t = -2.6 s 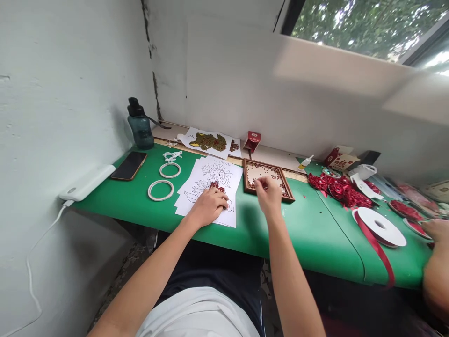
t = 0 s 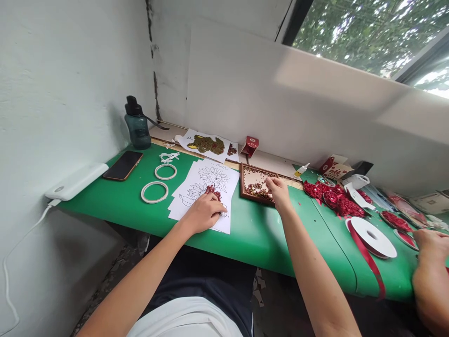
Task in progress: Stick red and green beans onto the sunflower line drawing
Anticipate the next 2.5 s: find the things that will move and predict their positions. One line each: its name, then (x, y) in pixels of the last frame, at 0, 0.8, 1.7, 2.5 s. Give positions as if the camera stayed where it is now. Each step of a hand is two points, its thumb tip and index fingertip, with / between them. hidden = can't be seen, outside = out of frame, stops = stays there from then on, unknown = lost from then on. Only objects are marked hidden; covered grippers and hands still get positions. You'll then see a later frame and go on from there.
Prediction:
pinch of small beans: (267, 180) (227, 201) (223, 205) (223, 207)
left hand: (216, 211)/(227, 214) (223, 234)/(226, 216) (227, 238)/(228, 219) (228, 238)/(228, 220)
right hand: (264, 176)/(265, 184) (230, 203)/(226, 203) (227, 205)/(222, 204) (229, 207)/(221, 208)

